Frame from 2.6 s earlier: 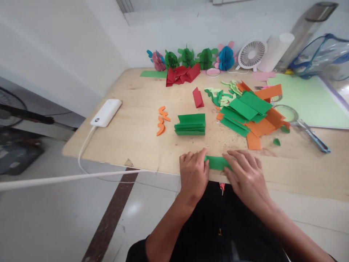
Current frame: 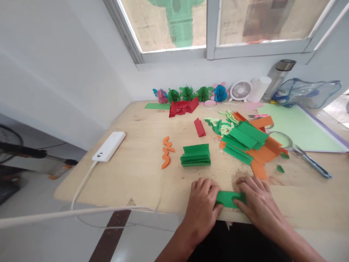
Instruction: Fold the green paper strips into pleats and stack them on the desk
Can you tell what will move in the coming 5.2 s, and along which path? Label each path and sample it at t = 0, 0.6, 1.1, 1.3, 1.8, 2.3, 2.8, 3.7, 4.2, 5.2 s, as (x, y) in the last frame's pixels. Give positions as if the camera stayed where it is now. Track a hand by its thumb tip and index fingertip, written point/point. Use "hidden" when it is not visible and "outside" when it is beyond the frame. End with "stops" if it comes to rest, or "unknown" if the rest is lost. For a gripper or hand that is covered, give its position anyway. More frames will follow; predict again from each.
green paper strip: (229, 199) (231, 197) (248, 139) (243, 138) stops
green paper strip: hidden (196, 150) (195, 151) (196, 150) (238, 199) (230, 199) (230, 198) (235, 201) (234, 201) (230, 196)
left hand: (223, 207)/(222, 196) (219, 200)/(228, 197) (192, 147)/(195, 142) (191, 144)/(195, 148) (232, 196)/(233, 197) (235, 220)/(231, 196) (232, 223)/(233, 202) (231, 219)/(229, 196) (216, 212)/(216, 188) (199, 179)/(203, 169)
right hand: (236, 197)/(236, 192) (236, 198)/(232, 191) (253, 151)/(253, 143) (254, 167)/(251, 158) (255, 199)/(249, 186) (241, 213)/(235, 198) (240, 212)/(234, 198) (252, 219)/(248, 195) (252, 214)/(247, 196) (237, 206)/(231, 195)

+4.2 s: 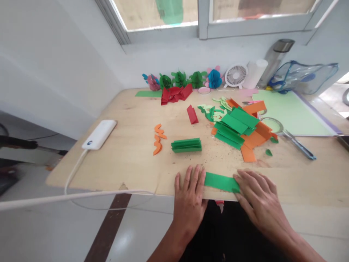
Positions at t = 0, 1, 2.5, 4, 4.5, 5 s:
green paper strip: (222, 183) (218, 179) (231, 135) stops
green paper strip: hidden (184, 142) (186, 140) (216, 176) stops
left hand: (205, 193)/(205, 171) (187, 162)/(192, 153) (186, 147)/(191, 151) (214, 201)/(211, 181) (214, 201)/(214, 182) (212, 200)/(214, 182)
right hand: (238, 193)/(234, 177) (224, 187)/(219, 177) (226, 158)/(221, 148) (227, 178)/(224, 170) (226, 176)/(223, 170) (222, 199)/(218, 184)

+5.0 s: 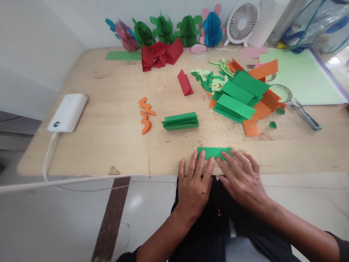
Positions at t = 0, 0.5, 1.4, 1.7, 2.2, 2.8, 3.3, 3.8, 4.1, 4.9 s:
green paper strip: (215, 154) (215, 153) (214, 156) (229, 136) (243, 99) stops
green paper strip: hidden hidden (179, 116) (180, 116) (181, 119) (180, 121) (181, 121) (181, 121) (182, 119) (215, 153)
left hand: (211, 176)/(213, 159) (193, 173)/(198, 157) (179, 133)/(179, 121) (179, 118)/(184, 119) (183, 125)/(182, 131) (183, 131)/(184, 123) (182, 129)/(184, 122) (181, 130)/(184, 123) (181, 124)/(182, 121) (219, 179)/(223, 168)
right hand: (222, 175)/(218, 161) (235, 176)/(231, 163) (215, 159)/(220, 153) (233, 141)/(236, 144) (240, 117)/(240, 111) (198, 128)/(197, 128) (194, 129)/(195, 128) (194, 126)/(196, 128) (198, 119)/(200, 126) (231, 157)/(233, 162)

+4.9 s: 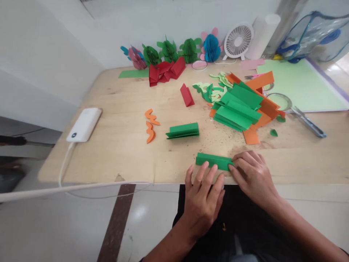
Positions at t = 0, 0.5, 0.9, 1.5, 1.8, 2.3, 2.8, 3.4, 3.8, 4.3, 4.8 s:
green paper strip: (215, 162) (214, 161) (213, 162) (214, 162) (214, 162) (214, 162) (213, 162) (214, 163) (215, 164) (214, 161) (234, 119)
left hand: (220, 189)/(223, 177) (222, 187)/(222, 168) (225, 189)/(223, 169) (224, 187)/(222, 170) (223, 186)/(222, 169) (223, 185)/(222, 168) (200, 186)/(197, 168) (202, 186)/(198, 168) (203, 187)/(198, 169) (197, 189)/(195, 170) (178, 131)/(184, 132)
right hand: (231, 165)/(234, 171) (227, 162)/(232, 169) (231, 161)/(232, 161) (231, 178)/(223, 170) (233, 184)/(224, 174) (232, 184)/(223, 171) (231, 183)/(224, 170) (237, 180)/(231, 165) (218, 163)/(218, 159) (214, 157)/(217, 161) (236, 125)/(239, 118)

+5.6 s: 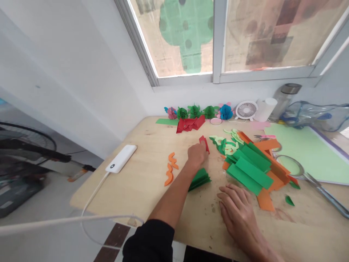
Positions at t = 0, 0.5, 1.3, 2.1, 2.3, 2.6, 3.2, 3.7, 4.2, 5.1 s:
folded red paper: (204, 143) (203, 141) (217, 176) (216, 186) (218, 185) (216, 190) (213, 195) (217, 199) (236, 202) (217, 202)
folded red paper: hidden hidden (215, 179) (214, 191) (212, 191) (207, 198) (202, 201) (209, 200) (209, 196) (213, 201)
left hand: (207, 152)/(203, 147) (206, 149)/(201, 144) (210, 199)/(216, 202) (213, 191)/(206, 192) (210, 193)/(205, 190) (203, 196)/(201, 184) (204, 192)/(201, 186) (193, 201)/(204, 189) (207, 191)/(206, 187) (212, 190)/(211, 193)
right hand: (225, 203)/(217, 198) (224, 202)/(215, 198) (219, 177)/(217, 168) (223, 187)/(220, 177) (222, 186)/(220, 177) (219, 190)/(217, 182) (218, 205)/(214, 191) (221, 203)/(215, 202) (240, 206)/(231, 203) (210, 207)/(213, 213)

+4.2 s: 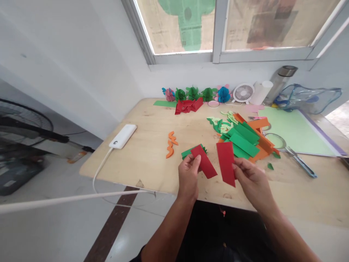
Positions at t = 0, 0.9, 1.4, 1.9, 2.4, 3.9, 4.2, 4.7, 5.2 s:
green paper strip: hidden hidden hidden hidden (188, 143) (192, 148) (192, 149) (193, 150) (213, 175)
folded red paper: (226, 163) (211, 166) (212, 175) (208, 167) (211, 171) (189, 119) stops
folded red paper: (204, 162) (207, 166) (210, 175) (205, 168) (209, 172) (189, 121) stops
left hand: (203, 155)/(202, 153) (207, 152)/(206, 156) (209, 159)/(207, 166) (197, 153)/(193, 166) (195, 153)/(192, 164) (191, 150)/(190, 149) (192, 158)/(194, 158) (188, 154)/(190, 157) (204, 182)/(208, 180)
right hand: (229, 164)/(222, 164) (205, 168)/(207, 174) (200, 166)/(204, 174) (200, 173)/(211, 181) (206, 179)/(215, 186) (219, 174)/(215, 177) (220, 176)/(216, 178) (221, 178)/(218, 182) (235, 174)/(231, 173)

